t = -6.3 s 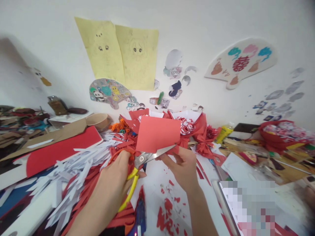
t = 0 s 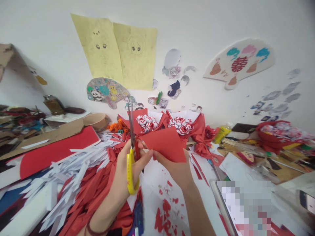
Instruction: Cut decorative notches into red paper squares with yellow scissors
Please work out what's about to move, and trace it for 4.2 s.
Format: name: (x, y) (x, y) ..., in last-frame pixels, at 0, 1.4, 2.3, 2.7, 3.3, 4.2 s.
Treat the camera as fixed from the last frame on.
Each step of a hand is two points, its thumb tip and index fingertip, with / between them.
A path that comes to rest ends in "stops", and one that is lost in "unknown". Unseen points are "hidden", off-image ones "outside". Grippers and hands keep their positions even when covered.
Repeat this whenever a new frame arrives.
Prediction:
yellow-handled scissors: (132, 146) (158, 155) (147, 140) (140, 144) (134, 137) (145, 136)
red paper square: (164, 144) (238, 139) (173, 148) (170, 148) (165, 136) (172, 141)
left hand: (153, 150)/(143, 148) (159, 161)/(157, 160) (160, 146)/(154, 144) (154, 152)/(148, 149) (149, 142)/(142, 140) (156, 142)/(151, 139)
right hand: (156, 149)/(156, 153) (223, 135)/(234, 133) (170, 156)/(169, 150) (177, 155)/(178, 159) (166, 149)/(167, 152) (168, 153)/(170, 149)

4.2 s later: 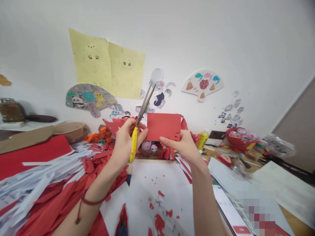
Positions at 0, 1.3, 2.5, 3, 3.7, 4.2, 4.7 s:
yellow-handled scissors: (138, 123) (145, 137) (145, 138) (145, 138) (146, 139) (137, 137) (141, 133)
red paper square: (164, 127) (169, 121) (171, 121) (171, 121) (173, 123) (178, 123) (182, 122)
left hand: (149, 129)/(143, 128) (149, 144)/(141, 138) (151, 144)/(144, 137) (151, 144)/(144, 137) (152, 146)/(141, 138) (144, 142)/(137, 133) (146, 139)/(138, 131)
right hand: (162, 137)/(162, 138) (164, 131)/(162, 131) (163, 132)/(163, 133) (162, 131)/(163, 132) (163, 133)/(165, 136) unknown

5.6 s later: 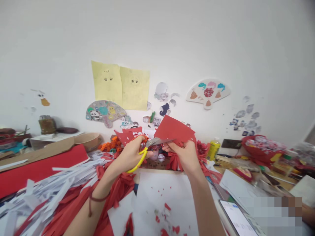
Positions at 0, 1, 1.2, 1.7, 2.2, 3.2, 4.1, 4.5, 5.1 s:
yellow-handled scissors: (148, 146) (148, 146) (148, 146) (152, 144) (155, 146) (142, 139) (143, 142) (153, 147) (151, 146)
red paper square: (174, 133) (171, 132) (172, 132) (174, 129) (174, 132) (180, 131) (177, 126) (175, 128) (173, 127)
left hand: (152, 152)/(146, 146) (152, 151)/(147, 146) (151, 151)/(148, 147) (156, 148)/(148, 149) (161, 151)/(154, 151) (149, 144)/(144, 141) (152, 149)/(145, 142) (157, 152)/(151, 148) (154, 151)/(150, 145)
right hand: (167, 139)/(166, 141) (164, 142)/(163, 144) (165, 140)/(164, 144) (165, 137)/(164, 140) (163, 138)/(164, 145) (170, 139)/(170, 142) (173, 135)/(172, 136) (169, 138)/(169, 137) (166, 138)/(165, 138)

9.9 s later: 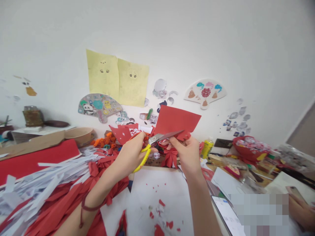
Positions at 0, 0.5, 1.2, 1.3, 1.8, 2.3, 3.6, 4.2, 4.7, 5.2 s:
red paper square: (177, 123) (177, 123) (176, 125) (175, 125) (174, 127) (178, 121) (178, 129) (178, 133) (178, 131) (180, 130)
right hand: (169, 135)/(168, 136) (170, 136)/(169, 135) (171, 138)/(171, 138) (170, 139)/(170, 138) (172, 139)/(172, 142) (170, 134)/(169, 139) (165, 133)/(164, 138) (165, 134)/(165, 137) (165, 135)/(166, 137) (168, 134)/(170, 138)

